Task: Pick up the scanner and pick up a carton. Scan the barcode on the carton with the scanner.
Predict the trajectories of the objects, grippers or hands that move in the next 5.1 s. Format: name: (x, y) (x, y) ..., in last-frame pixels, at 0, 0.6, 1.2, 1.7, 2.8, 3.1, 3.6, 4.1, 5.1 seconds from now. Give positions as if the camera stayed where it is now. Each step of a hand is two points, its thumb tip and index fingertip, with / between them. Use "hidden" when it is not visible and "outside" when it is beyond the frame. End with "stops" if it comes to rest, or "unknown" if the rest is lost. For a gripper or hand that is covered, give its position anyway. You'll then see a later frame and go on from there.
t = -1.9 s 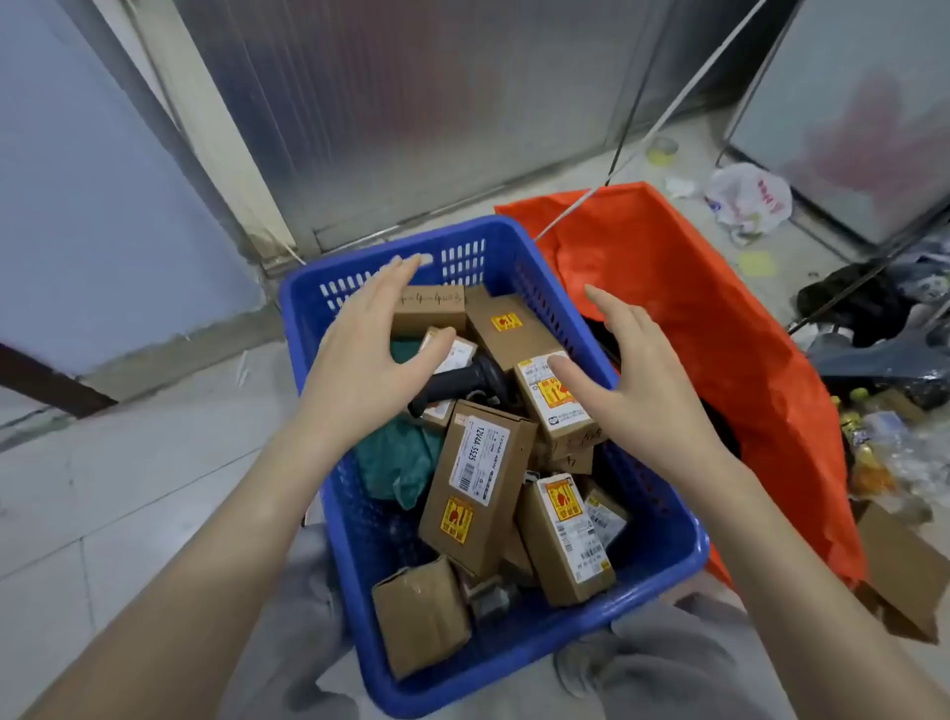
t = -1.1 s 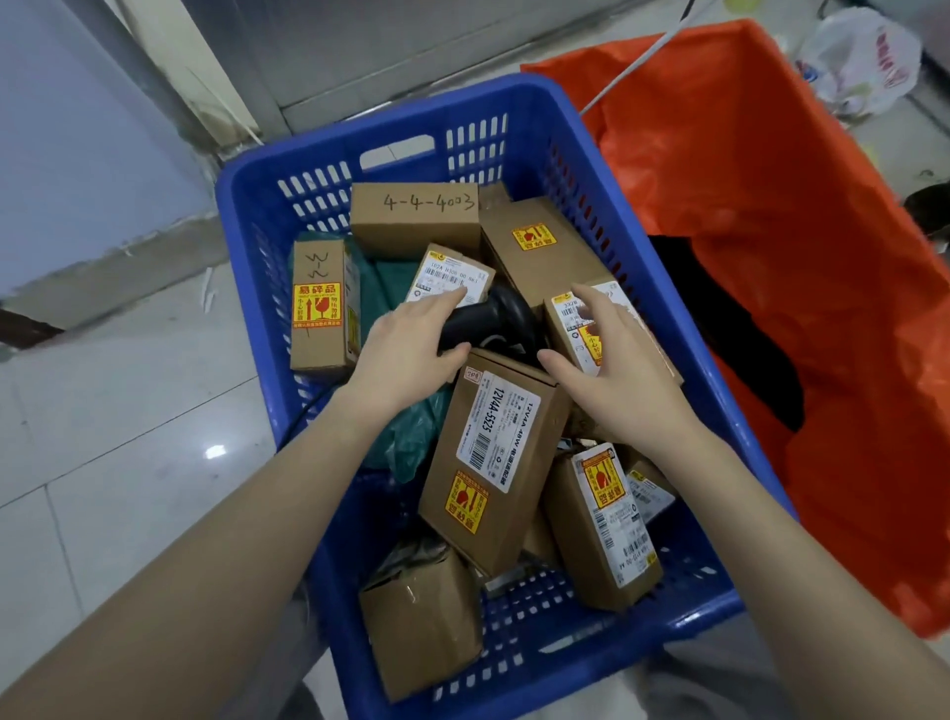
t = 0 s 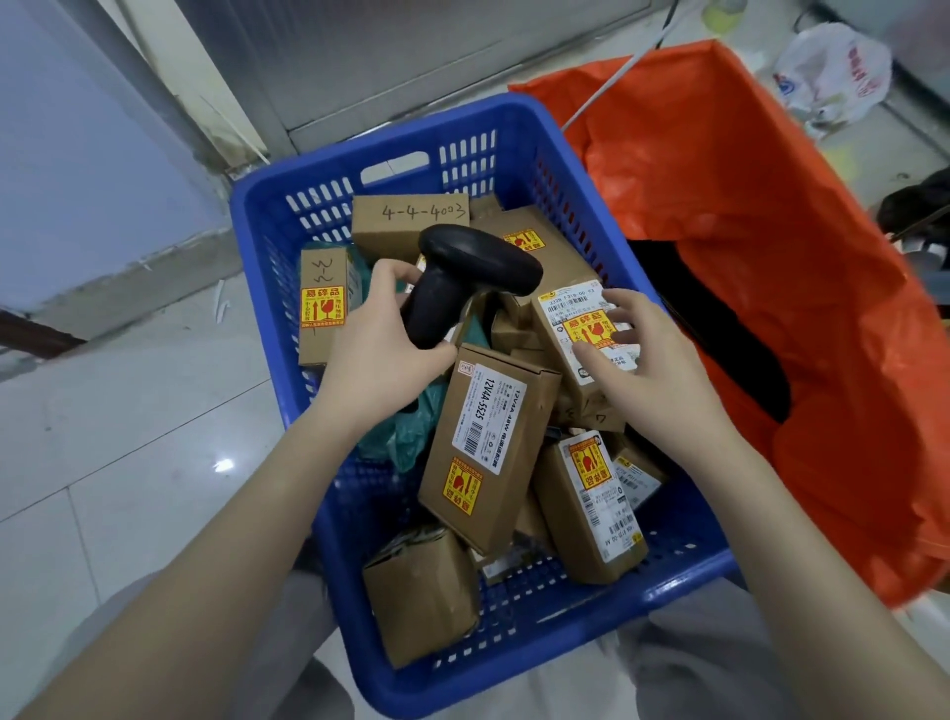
black barcode scanner: (448, 285) (441, 309) (439, 315) (419, 299) (435, 275) (380, 257) (383, 257) (409, 270) (434, 294)
flat carton labelled 12V4A-5525: (488, 447) (488, 447) (486, 447) (492, 413) (547, 345) (497, 289) (523, 258) (560, 293) (570, 294)
left hand: (451, 339)/(425, 275) (463, 339)/(456, 326) (467, 335)/(460, 319) (453, 321)/(442, 312) (476, 304)/(491, 282) (420, 264)/(425, 245) (427, 267)/(428, 258) (449, 287)/(441, 283) (473, 308)/(456, 333)
right hand: (576, 337)/(598, 281) (551, 367)/(578, 312) (507, 413)/(554, 353) (503, 370)/(544, 304) (592, 267)/(570, 266) (547, 324)/(561, 293) (575, 296)/(575, 290) (608, 267)/(627, 259) (610, 262)/(633, 257)

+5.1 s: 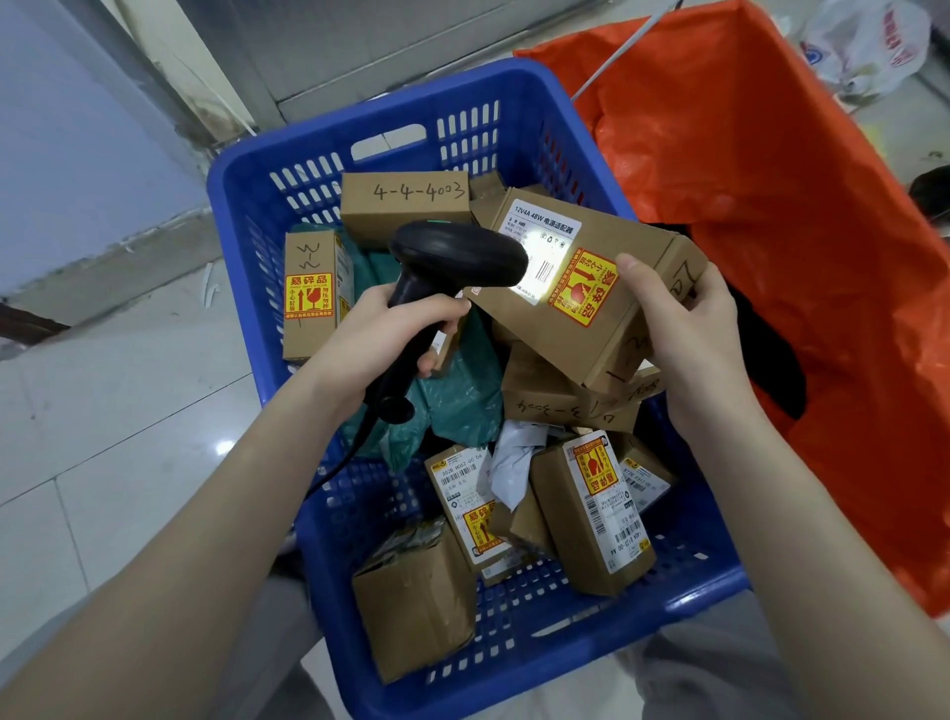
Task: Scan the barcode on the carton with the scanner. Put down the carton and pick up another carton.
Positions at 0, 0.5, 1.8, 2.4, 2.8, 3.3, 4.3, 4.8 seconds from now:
black barcode scanner: (426, 285) (427, 283) (419, 275) (429, 298) (437, 303) (443, 303) (492, 320) (488, 315)
flat carton labelled 12V4A-5525: (579, 286) (580, 288) (519, 333) (500, 330) (481, 368) stops
left hand: (470, 301)/(450, 329) (468, 304)/(448, 330) (459, 290)/(454, 290) (470, 311)/(461, 310) (473, 316)/(466, 310) (479, 315)/(473, 312) (531, 331)/(514, 318) (527, 329)/(511, 316)
right hand: (627, 251)/(652, 245) (628, 249)/(652, 245) (516, 339)/(573, 287) (480, 373)/(523, 310) (476, 393)/(501, 333) (510, 360)/(531, 310) (581, 383)/(632, 352) (577, 360)/(630, 340)

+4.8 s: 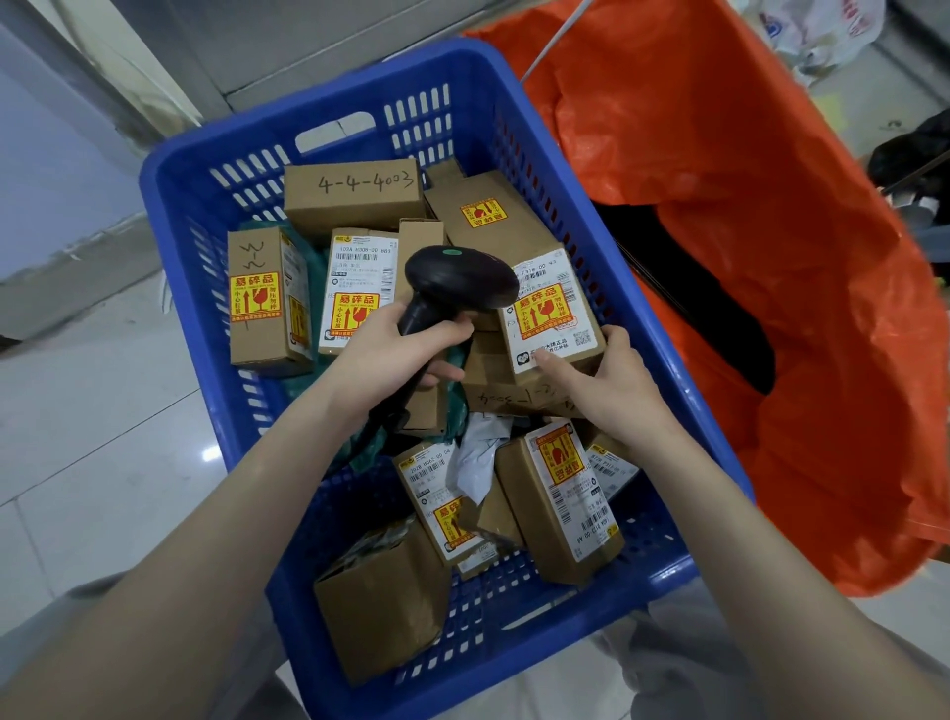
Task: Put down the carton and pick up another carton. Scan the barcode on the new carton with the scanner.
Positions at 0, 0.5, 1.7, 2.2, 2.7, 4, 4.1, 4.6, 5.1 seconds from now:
black barcode scanner: (435, 307) (391, 264) (403, 271) (405, 276) (407, 281) (401, 280) (400, 279) (385, 289) (374, 299)
small carton with shipping label and fragile sticker: (546, 315) (506, 265) (541, 295) (550, 298) (550, 299) (535, 302) (531, 305) (500, 349) (492, 359)
left hand: (473, 320)/(461, 307) (436, 271)/(442, 271) (444, 277)/(446, 281) (453, 289)/(446, 308) (456, 296)/(448, 305) (446, 287)/(438, 309) (445, 284)/(441, 296) (427, 299)/(418, 299) (418, 308)/(410, 314)
right hand: (530, 349)/(588, 325) (502, 330)/(566, 264) (521, 313)/(589, 287) (516, 312)/(595, 280) (515, 315)/(592, 285) (519, 319)/(585, 283) (516, 321)/(582, 288) (492, 350)/(548, 311) (485, 356)/(540, 326)

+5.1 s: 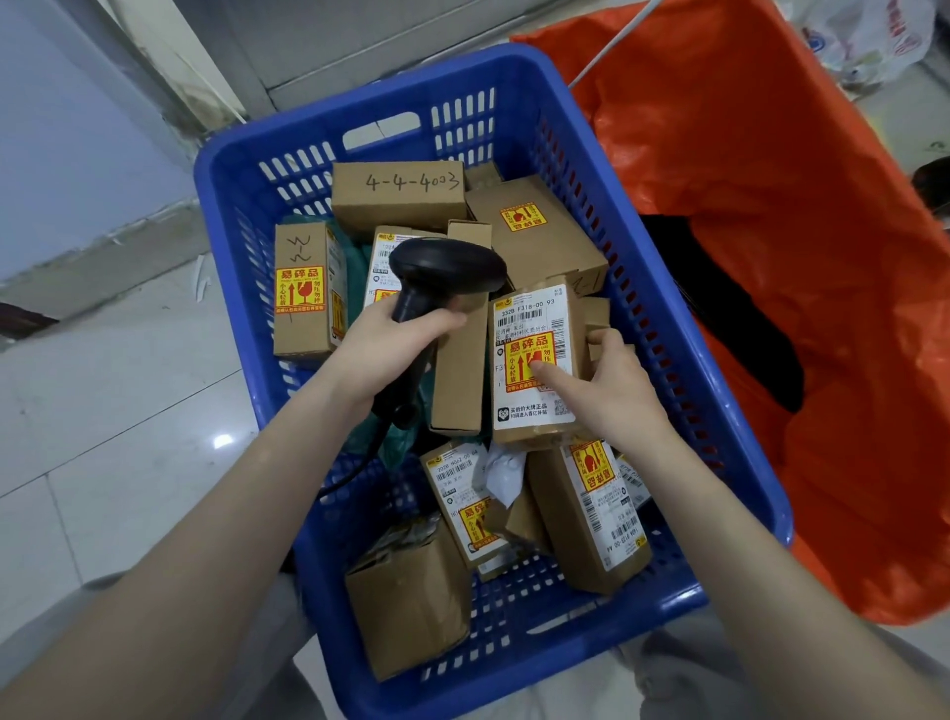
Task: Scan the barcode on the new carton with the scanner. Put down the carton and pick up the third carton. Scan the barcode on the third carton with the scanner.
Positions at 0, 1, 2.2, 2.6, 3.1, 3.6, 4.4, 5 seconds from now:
black barcode scanner: (425, 298) (412, 290) (272, 283) (273, 269) (268, 256) (290, 222) (433, 255) (437, 243)
small carton with two fragile stickers: (386, 272) (386, 272) (390, 284) (395, 286) (367, 295) (398, 244) (521, 277) (573, 270)
left hand: (468, 310)/(458, 315) (454, 299)/(441, 305) (315, 287)/(319, 298) (314, 275)/(319, 274) (310, 258)/(318, 268) (342, 229)/(347, 216) (486, 273)/(485, 261) (485, 257)/(478, 268)
right hand: (528, 360)/(580, 333) (541, 342)/(569, 315) (358, 308)/(416, 255) (367, 322)/(443, 257) (344, 313)/(435, 255) (362, 278)/(473, 208) (515, 276)/(569, 254) (548, 283)/(604, 244)

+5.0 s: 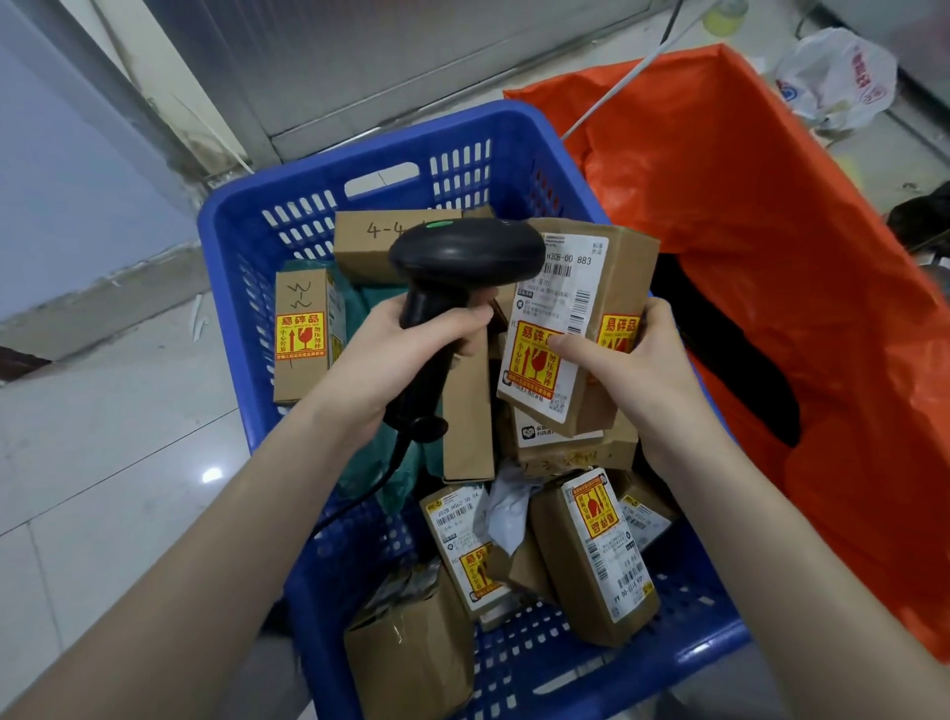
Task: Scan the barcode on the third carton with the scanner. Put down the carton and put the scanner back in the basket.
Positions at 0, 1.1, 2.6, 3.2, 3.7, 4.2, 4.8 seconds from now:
black barcode scanner: (441, 297) (448, 301) (444, 295) (406, 281) (359, 287) (282, 304) (292, 292)
small carton with two fragile stickers: (574, 322) (596, 321) (601, 313) (544, 294) (460, 302) (400, 344) (395, 341)
left hand: (489, 311)/(481, 319) (499, 311)/(490, 316) (495, 302)/(487, 317) (462, 292)/(459, 281) (414, 297)/(429, 292) (330, 305)/(327, 308) (335, 294)/(334, 296)
right hand: (551, 334)/(604, 296) (572, 323)/(627, 287) (576, 317)/(630, 286) (549, 287)/(605, 267) (477, 311)/(519, 271) (371, 350)/(417, 296) (363, 360)/(408, 320)

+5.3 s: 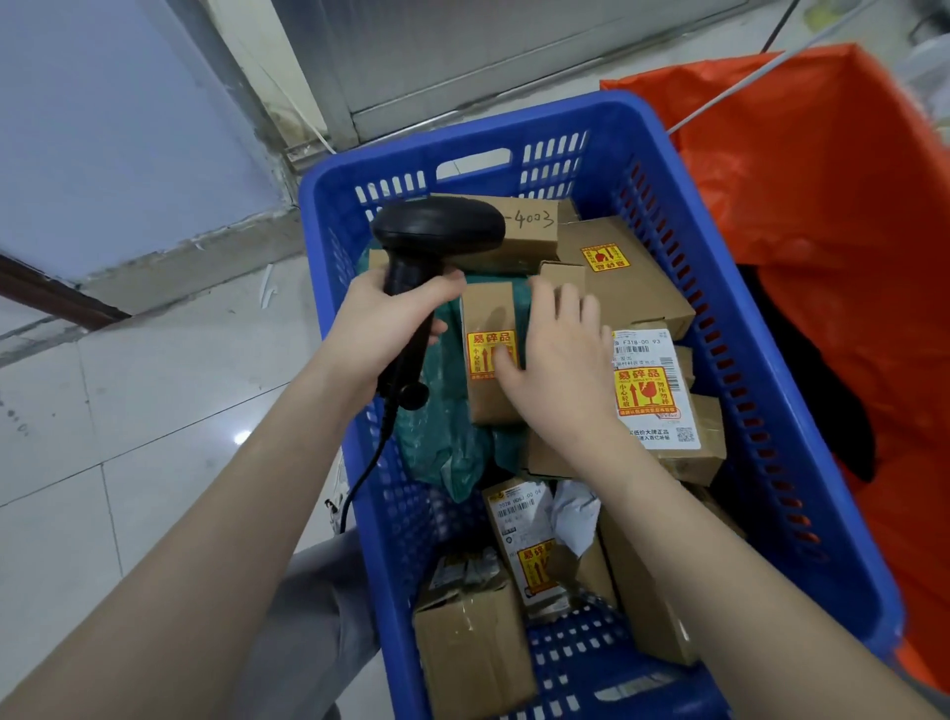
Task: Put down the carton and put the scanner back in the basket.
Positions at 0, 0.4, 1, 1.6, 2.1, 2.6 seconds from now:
black barcode scanner: (420, 270) (509, 318) (570, 350) (566, 363) (568, 363) (595, 397)
left hand: (464, 272)/(451, 280) (551, 341)/(527, 303) (550, 389)/(536, 332) (548, 394)/(536, 341) (555, 374)/(543, 324) (578, 346)/(564, 284)
right hand: (499, 335)/(530, 277) (558, 329)/(626, 235) (619, 325)/(637, 338) (608, 342)/(620, 346) (618, 334)/(641, 307) (683, 367)/(705, 302)

